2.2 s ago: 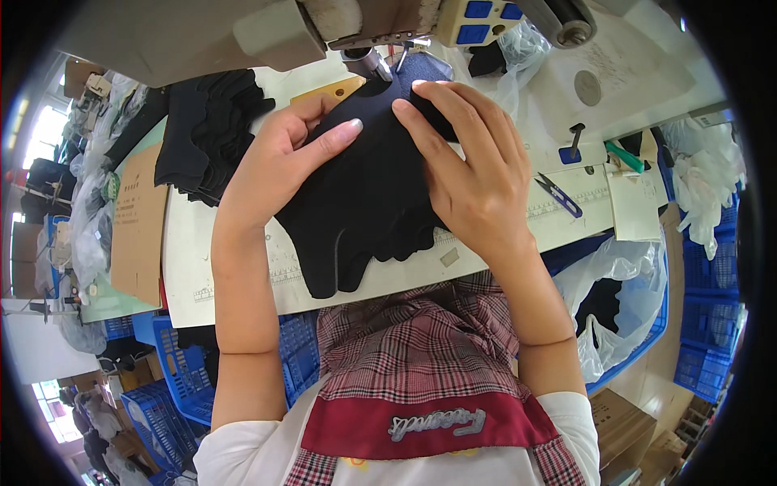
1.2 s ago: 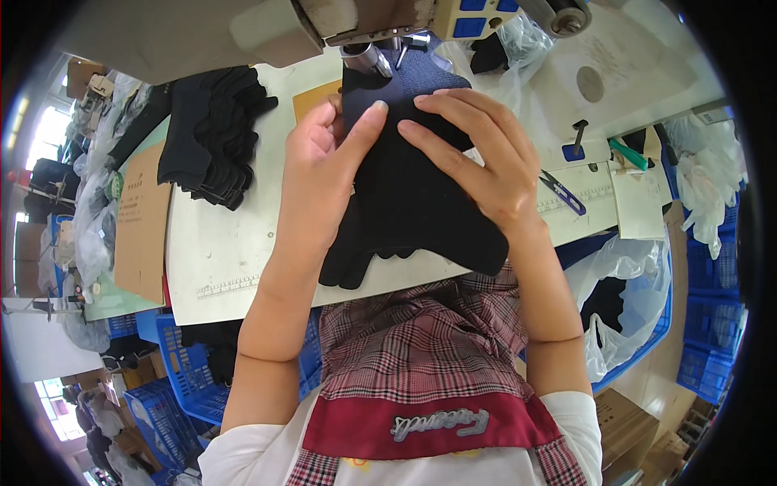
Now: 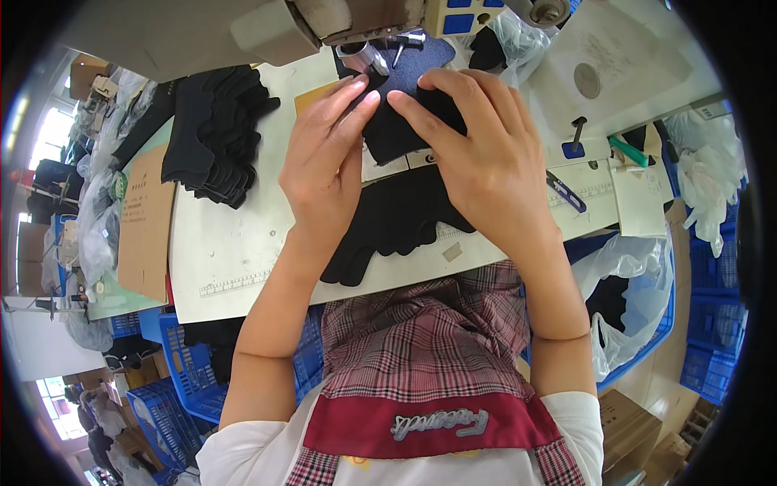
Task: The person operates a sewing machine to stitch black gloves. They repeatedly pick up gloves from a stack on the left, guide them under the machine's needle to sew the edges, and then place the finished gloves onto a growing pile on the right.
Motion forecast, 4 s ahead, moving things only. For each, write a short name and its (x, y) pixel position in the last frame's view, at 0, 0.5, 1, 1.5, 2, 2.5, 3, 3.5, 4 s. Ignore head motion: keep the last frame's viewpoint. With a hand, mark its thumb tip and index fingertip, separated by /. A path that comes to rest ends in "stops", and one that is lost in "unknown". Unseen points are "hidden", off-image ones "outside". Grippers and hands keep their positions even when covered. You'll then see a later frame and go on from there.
black scalloped fabric piece: (407, 109) (420, 70) (404, 60) (404, 57) (405, 57) (414, 44) (189, 112) (200, 122) (200, 122)
black scalloped fabric piece: (398, 211) (398, 211) (398, 211) (398, 211) (398, 211) (398, 211) (390, 217) (394, 185) (387, 160)
left hand: (352, 131)/(374, 97) (364, 113)/(377, 88) (373, 97)/(377, 82) (357, 86)/(358, 72) (361, 88)/(362, 73) (329, 52)/(342, 51) (160, 100)/(157, 94) (378, 153)/(371, 139) (373, 88)/(383, 108)
right hand: (442, 141)/(411, 102) (435, 136)/(413, 96) (432, 110)/(423, 83) (422, 78)/(413, 65) (422, 81)/(416, 67) (448, 130)/(464, 110) (435, 199)/(462, 178) (460, 139)/(452, 113) (449, 143)/(412, 96)

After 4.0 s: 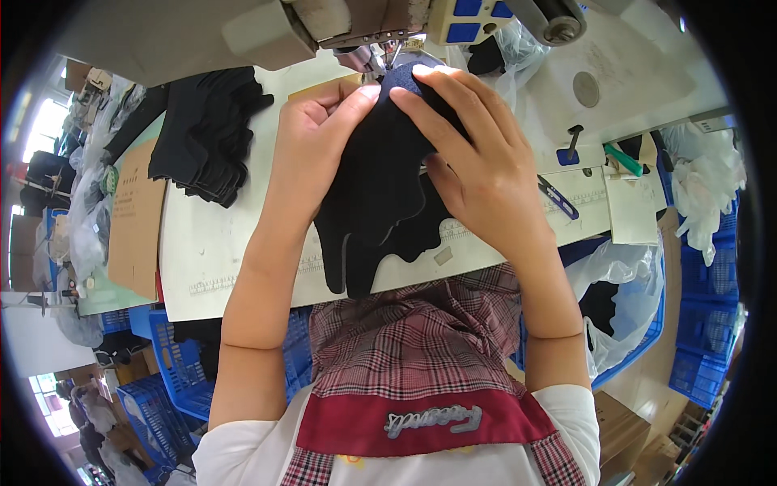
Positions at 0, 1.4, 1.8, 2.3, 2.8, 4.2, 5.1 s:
black scalloped fabric piece: (382, 164) (368, 161) (382, 162) (400, 177) (410, 159) (412, 73) (403, 64)
left hand: (371, 89)/(380, 109) (368, 103)/(371, 109) (370, 97)/(375, 101) (360, 99)/(369, 97) (347, 156)/(374, 123) (362, 99)/(369, 76) (355, 94)/(356, 76)
right hand: (445, 148)/(411, 99) (429, 141)/(407, 99) (430, 148)/(407, 107) (431, 155)/(411, 116) (457, 177)/(436, 126) (433, 115)/(417, 95) (424, 77)/(422, 64)

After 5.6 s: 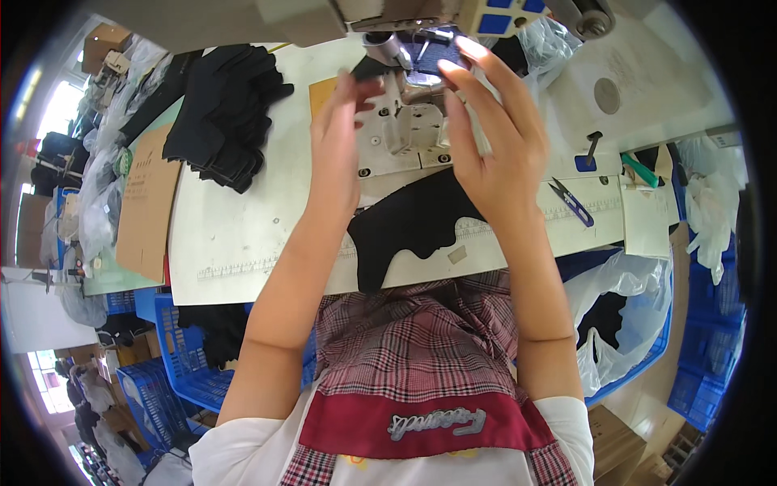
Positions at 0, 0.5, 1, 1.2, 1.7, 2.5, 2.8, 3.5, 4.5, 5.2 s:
black scalloped fabric piece: (419, 51) (210, 93) (213, 98) stops
black scalloped fabric piece: (415, 216) (416, 216) (419, 179) (414, 167) (404, 153) (377, 161) (379, 158) (415, 172) (428, 116) (435, 85)
left hand: (369, 83)/(378, 87) (179, 72)/(182, 65) (396, 148)/(393, 136) (405, 112)/(406, 121) (397, 82)/(399, 90) (384, 98)/(384, 97) (381, 97)/(384, 101) (396, 88)/(398, 96) (368, 128)/(404, 85) (379, 98)/(398, 76)
right hand: (458, 95)/(461, 73) (453, 205)/(481, 169) (470, 140)/(462, 105) (496, 135)/(471, 89) (459, 131)/(439, 89) (451, 144)/(428, 102) (447, 133)/(432, 96) (451, 144)/(431, 105) (483, 156)/(455, 119) (487, 101)/(464, 75)

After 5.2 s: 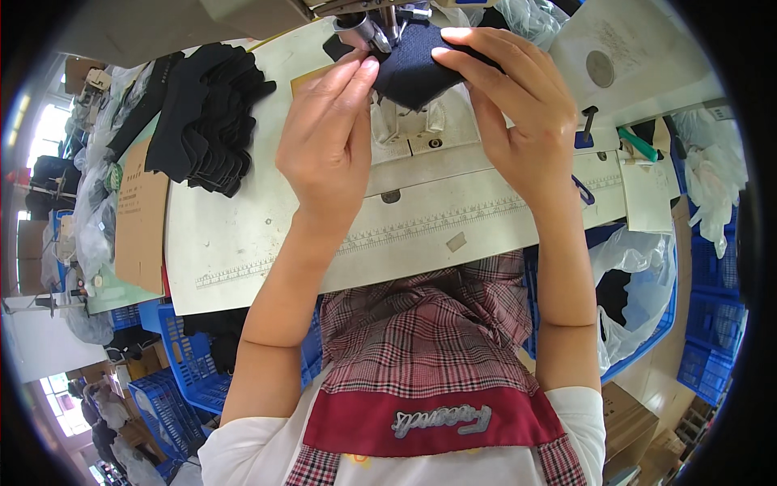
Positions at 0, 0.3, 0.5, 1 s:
black scalloped fabric piece: (415, 67) (420, 44) (417, 39) (404, 36)
left hand: (359, 87)/(375, 62) (369, 82)/(377, 61) (369, 77)/(376, 59) (358, 67)/(359, 51)
right hand: (473, 80)/(445, 54) (449, 104)/(435, 76) (443, 94)/(437, 70) (434, 49)/(444, 49)

